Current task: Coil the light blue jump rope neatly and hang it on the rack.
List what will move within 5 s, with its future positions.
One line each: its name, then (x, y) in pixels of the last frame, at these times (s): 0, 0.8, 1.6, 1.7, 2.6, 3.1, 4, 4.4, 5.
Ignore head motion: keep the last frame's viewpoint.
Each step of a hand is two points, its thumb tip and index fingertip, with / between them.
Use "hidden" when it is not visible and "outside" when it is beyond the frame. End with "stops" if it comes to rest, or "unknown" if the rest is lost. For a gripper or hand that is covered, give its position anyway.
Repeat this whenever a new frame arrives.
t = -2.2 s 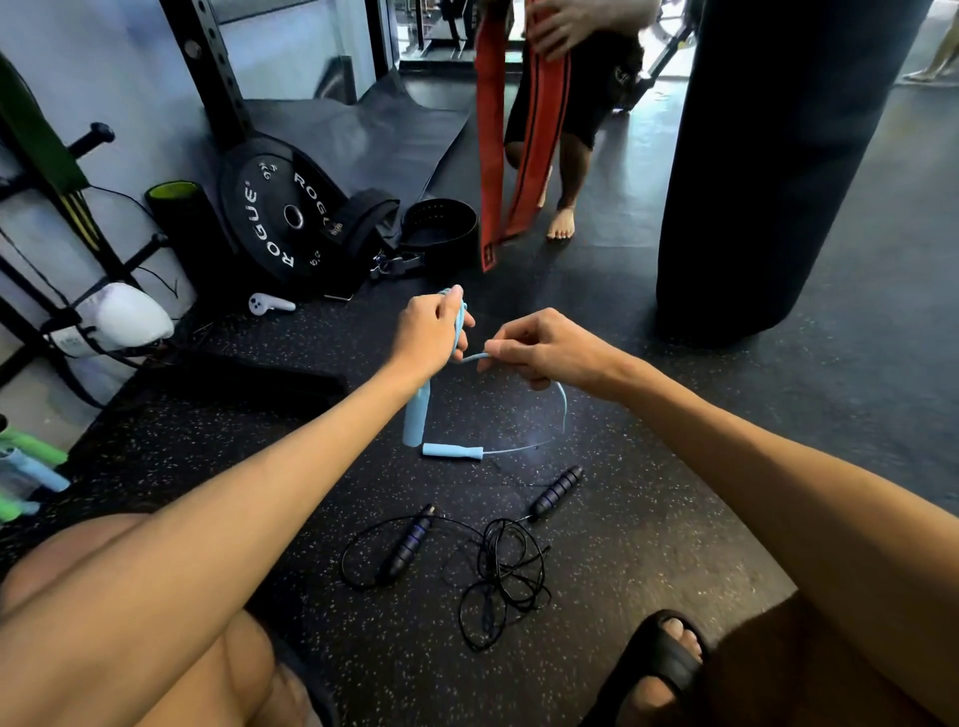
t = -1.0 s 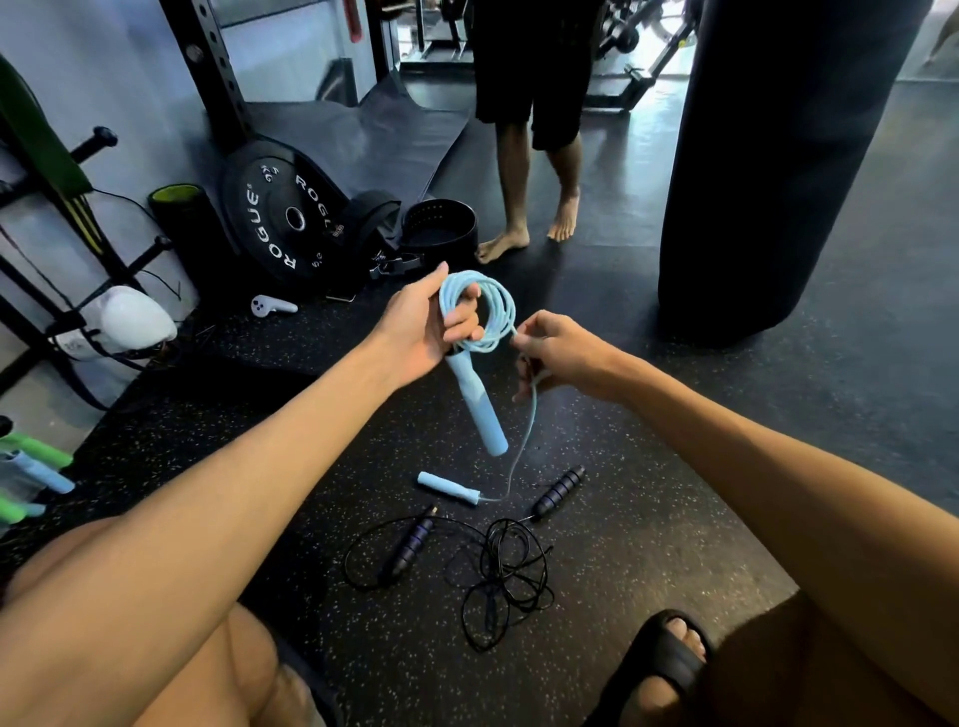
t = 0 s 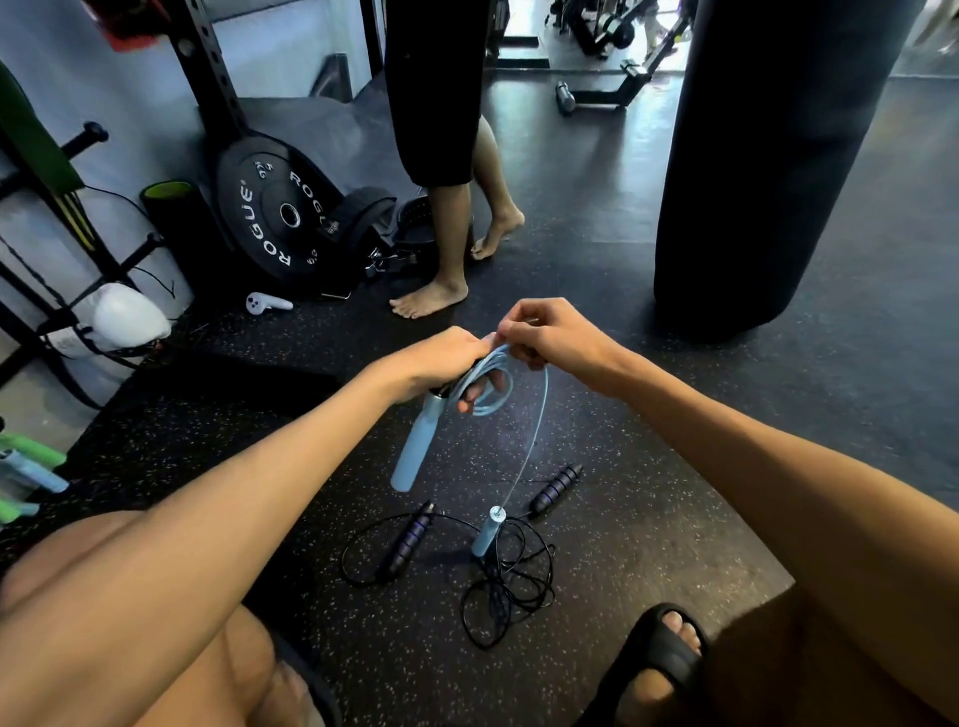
light blue jump rope: (477, 382) (457, 318) (473, 391) (481, 397) (427, 385) (290, 430) (30, 448) (23, 442) outside
left hand: (498, 333)/(499, 389) (427, 261)/(461, 284) (495, 348)/(483, 394) (500, 343)/(489, 396) (388, 336)/(407, 367) (216, 392)/(247, 409) outside outside outside
right hand: (501, 326)/(501, 339) (499, 385)/(505, 411) (505, 334)/(503, 346) (508, 326)/(505, 335) (418, 325)/(411, 345) (275, 390)/(270, 395) (19, 411)/(12, 414) (9, 404)/outside (11, 437)/outside

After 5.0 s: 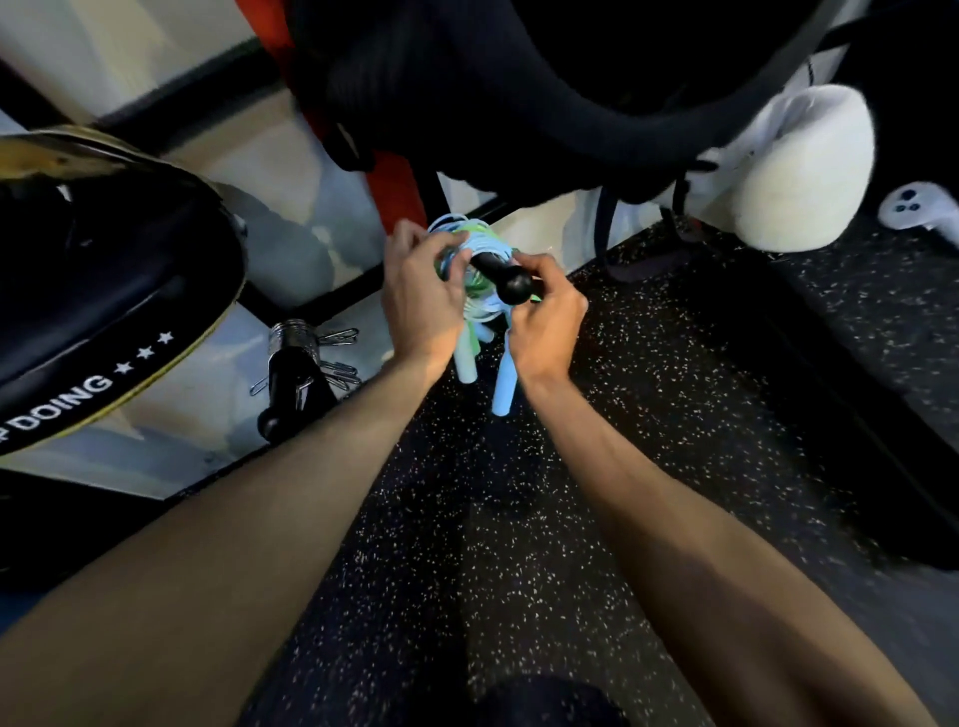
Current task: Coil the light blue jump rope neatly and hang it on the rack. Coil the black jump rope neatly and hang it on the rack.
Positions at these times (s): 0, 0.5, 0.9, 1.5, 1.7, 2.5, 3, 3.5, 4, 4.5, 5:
light blue jump rope: (484, 277) (480, 296) stops
left hand: (464, 253)/(460, 242) (440, 308)/(423, 258) (455, 490)/(453, 489) outside outside outside outside unknown
right hand: (521, 293)/(513, 262) (524, 341)/(523, 290) (604, 524)/(582, 538) outside outside outside unknown

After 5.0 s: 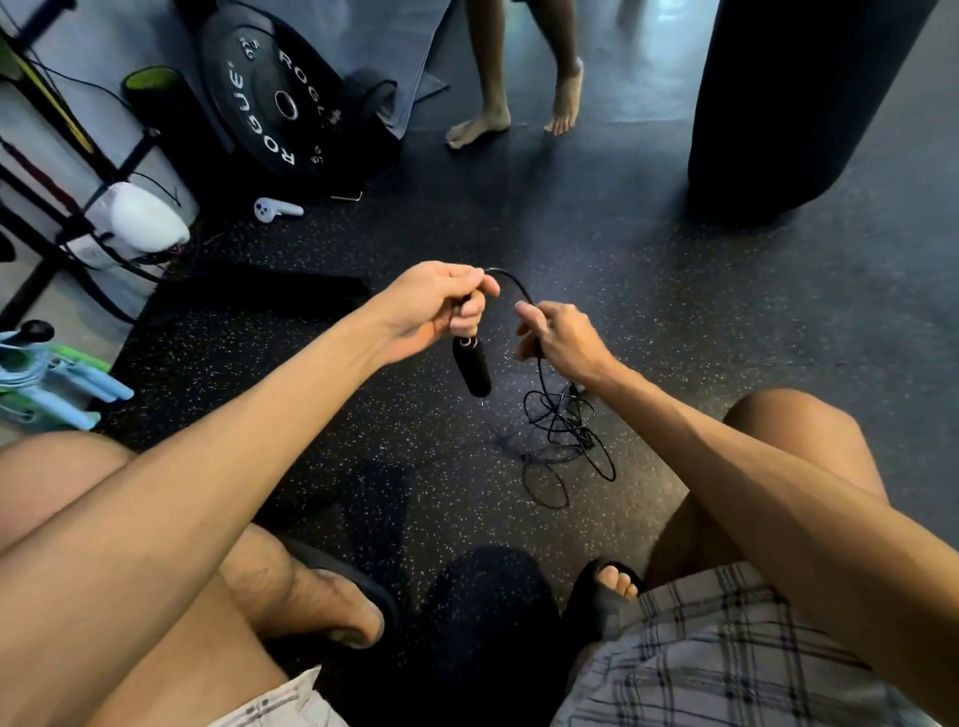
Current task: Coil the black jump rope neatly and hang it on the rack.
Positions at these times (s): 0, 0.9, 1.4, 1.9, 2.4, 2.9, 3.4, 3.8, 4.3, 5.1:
black jump rope: (542, 393) (511, 424) (497, 377) (516, 369) (510, 351) (501, 377) (505, 353) (508, 341) (515, 342) (500, 391)
left hand: (480, 277)/(496, 295) (441, 244)/(456, 261) (489, 285)/(498, 324) (501, 291)/(497, 330) (457, 239)/(464, 264) (438, 254)/(458, 293) (474, 292)/(470, 331) (464, 253)/(474, 301) (419, 216)/(449, 215) (498, 286)/(497, 308)
right hand: (515, 314)/(517, 345) (483, 346)/(487, 366) (516, 300)/(510, 316) (516, 282)/(525, 299) (533, 359)/(525, 366) (511, 343)/(520, 368) (520, 300)/(542, 326) (551, 276)/(564, 298) (536, 324)/(544, 330) (507, 330)/(499, 352)

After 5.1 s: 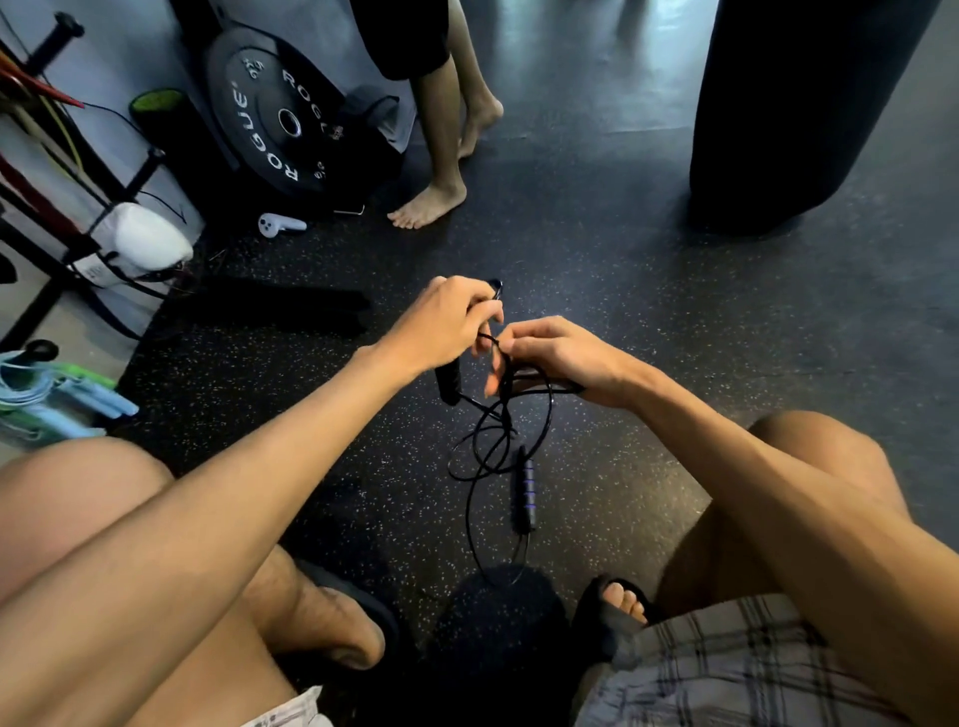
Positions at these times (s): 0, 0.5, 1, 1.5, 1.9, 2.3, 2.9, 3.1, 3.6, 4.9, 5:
black jump rope: (498, 408) (522, 370) (526, 344) (529, 349) (459, 361) (483, 335) (455, 348) (435, 342) (481, 374) (424, 358) (426, 356)
left hand: (494, 303)/(493, 324) (499, 300)/(457, 317) (402, 253)/(401, 270) (322, 271)/(319, 276) (425, 267)/(409, 291) (474, 261)/(461, 295) (405, 249)/(435, 255) (407, 258)/(431, 272) (484, 324)/(500, 358) (397, 265)/(417, 288) (423, 279)/(436, 306)
right hand: (503, 347)/(496, 369) (536, 319)/(531, 344) (595, 319)/(588, 334) (665, 346)/(678, 328) (569, 341)/(568, 313) (508, 350)/(508, 320) (503, 412)/(513, 408) (500, 397)/(512, 402) (518, 319)/(515, 339) (484, 362)/(487, 379) (490, 347)/(491, 362)

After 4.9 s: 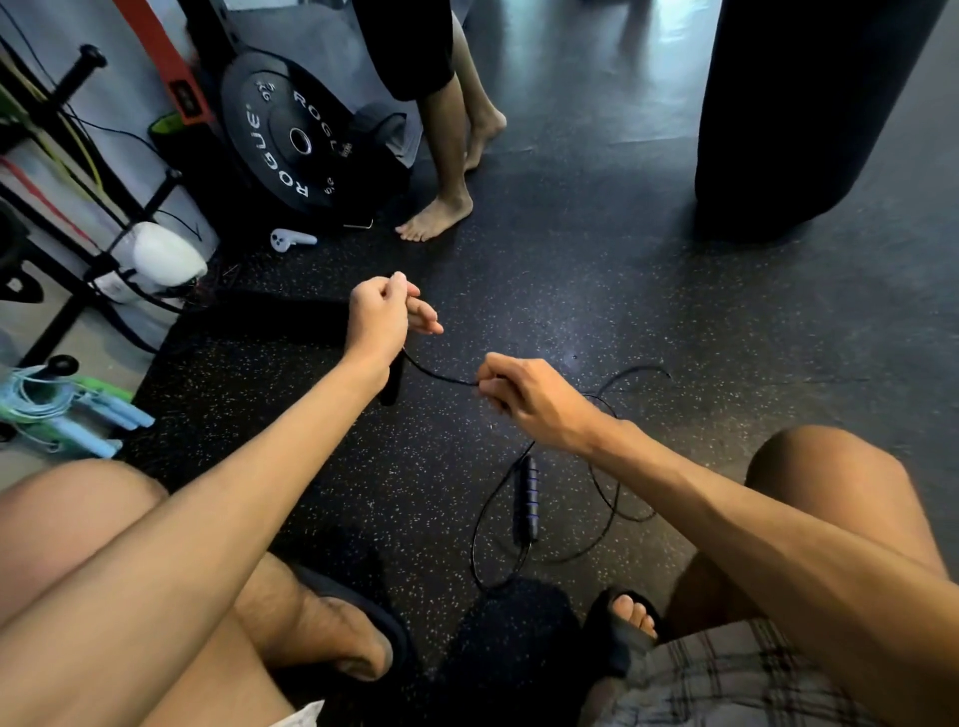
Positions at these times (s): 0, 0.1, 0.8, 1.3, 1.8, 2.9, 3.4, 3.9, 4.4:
black jump rope: (427, 370) (430, 368) (482, 341) (421, 327) (454, 345) (425, 322) (459, 360) (492, 351) (432, 335)
left hand: (401, 280)/(420, 301) (426, 293)/(439, 318) (466, 289)/(471, 308) (390, 258)/(407, 263) (466, 309)/(471, 327) (404, 258)/(419, 262) (478, 327)/(483, 350) (490, 302)/(486, 330) (398, 274)/(421, 278)
right hand: (486, 374)/(489, 390) (492, 358)/(494, 373) (530, 334)/(532, 353) (494, 401)/(505, 404) (522, 324)/(517, 341) (494, 379)/(503, 383) (511, 329)/(512, 338) (532, 313)/(534, 330) (493, 403)/(506, 403)

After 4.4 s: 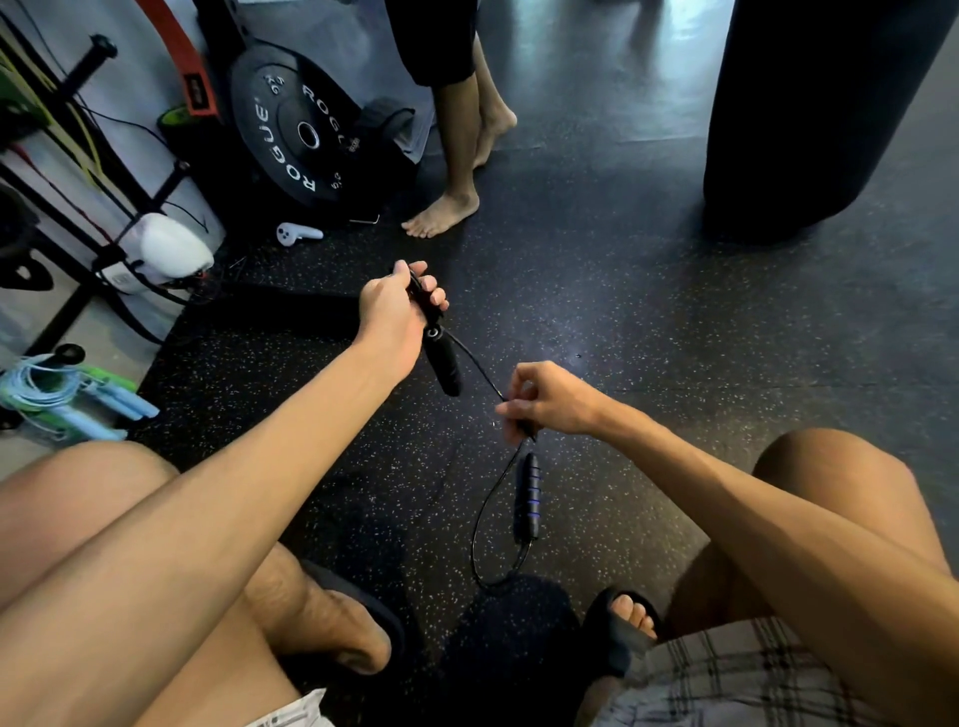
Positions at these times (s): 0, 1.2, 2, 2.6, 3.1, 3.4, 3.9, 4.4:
black jump rope: (437, 330) (502, 345) (442, 348) (503, 399) (456, 309) (431, 329) (488, 371) (518, 371)
left hand: (404, 269)/(427, 273) (486, 284)/(491, 317) (447, 289)/(456, 312) (526, 340)/(513, 383) (422, 265)/(452, 275) (418, 264)/(444, 285) (495, 338)/(487, 368) (517, 310)/(512, 346)
right hand: (497, 400)/(510, 400) (534, 321)/(533, 334) (495, 360)/(500, 379) (531, 309)/(534, 332) (509, 367)/(525, 390) (494, 384)/(506, 394) (499, 345)/(503, 368) (554, 296)/(555, 327)

